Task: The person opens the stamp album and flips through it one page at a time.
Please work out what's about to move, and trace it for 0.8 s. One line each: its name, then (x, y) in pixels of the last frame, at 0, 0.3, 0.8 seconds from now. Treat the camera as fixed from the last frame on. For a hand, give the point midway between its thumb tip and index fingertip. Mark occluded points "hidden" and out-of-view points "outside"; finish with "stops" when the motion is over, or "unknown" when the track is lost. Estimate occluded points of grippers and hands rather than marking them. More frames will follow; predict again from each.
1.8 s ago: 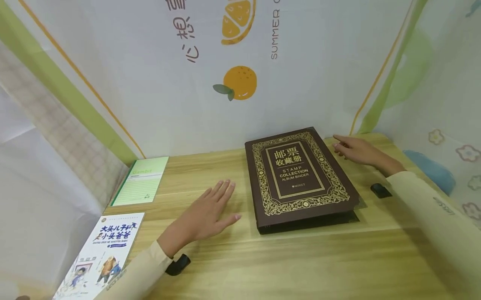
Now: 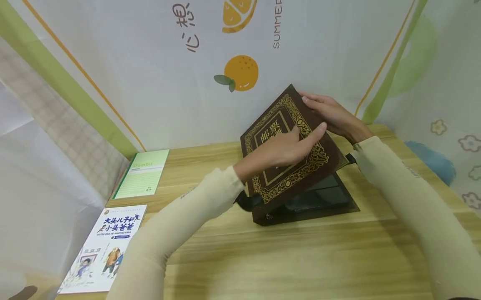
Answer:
brown stamp album binder: (293, 165) (289, 165) (270, 173)
left hand: (307, 130) (306, 119) (260, 112)
right hand: (300, 94) (295, 93) (309, 140)

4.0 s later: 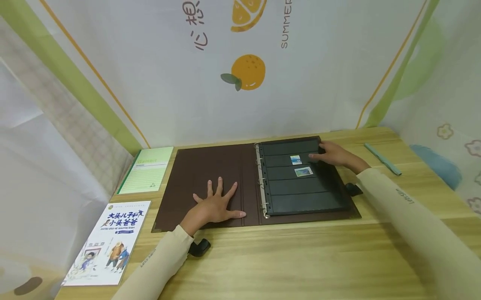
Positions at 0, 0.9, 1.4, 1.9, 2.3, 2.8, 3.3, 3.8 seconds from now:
black album page with light blue stamps: (303, 177) (301, 173) (281, 160) (256, 154) (247, 156) (234, 167) (232, 170) (231, 169)
right hand: (316, 150) (318, 132) (279, 101) (246, 104) (270, 110) (311, 155) stops

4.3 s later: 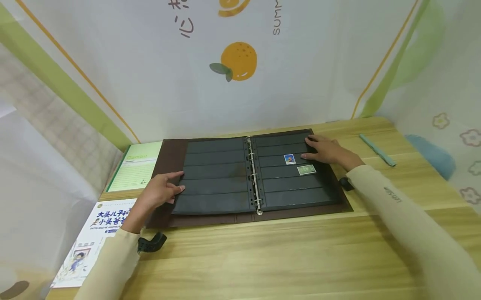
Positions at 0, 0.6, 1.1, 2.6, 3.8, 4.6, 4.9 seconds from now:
black album page with blue and green stamps: (296, 170) (296, 170) (297, 171) (260, 151) (235, 151) (223, 165) (215, 170)

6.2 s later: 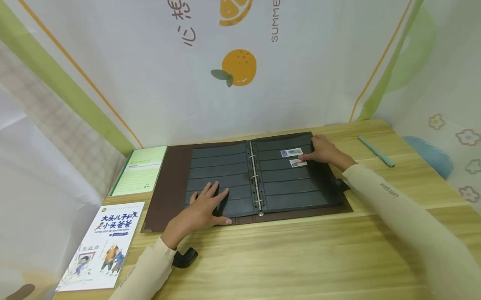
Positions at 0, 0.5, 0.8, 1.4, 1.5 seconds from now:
black album page with two wide stamps: (298, 172) (296, 171) (294, 168) (267, 158) (260, 159)
right hand: (307, 148) (306, 137) (308, 127) (266, 98) (259, 98)

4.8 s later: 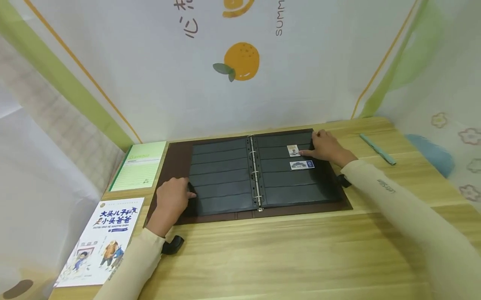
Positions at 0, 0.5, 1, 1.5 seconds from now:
left hand: (193, 190) (227, 197) unknown
right hand: (307, 144) (308, 149) (308, 149) (310, 123)

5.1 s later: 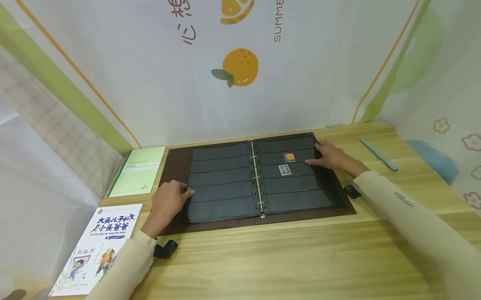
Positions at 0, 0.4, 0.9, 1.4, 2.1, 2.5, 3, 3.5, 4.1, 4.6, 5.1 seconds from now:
black album page with orange and grey stamps: (298, 174) (298, 173) (298, 171) (296, 163) (280, 153) (264, 151) (245, 149) (238, 153) (231, 156) (227, 159) (225, 163)
left hand: (188, 190) (197, 189) (217, 191) (217, 193) (216, 192) (217, 192) (218, 193) (218, 161) (212, 143) (203, 150) (196, 152)
right hand: (312, 152) (311, 150) (312, 139) (308, 121) (280, 100) (260, 96) (229, 102) (218, 109) (229, 112) (288, 151) (290, 154)

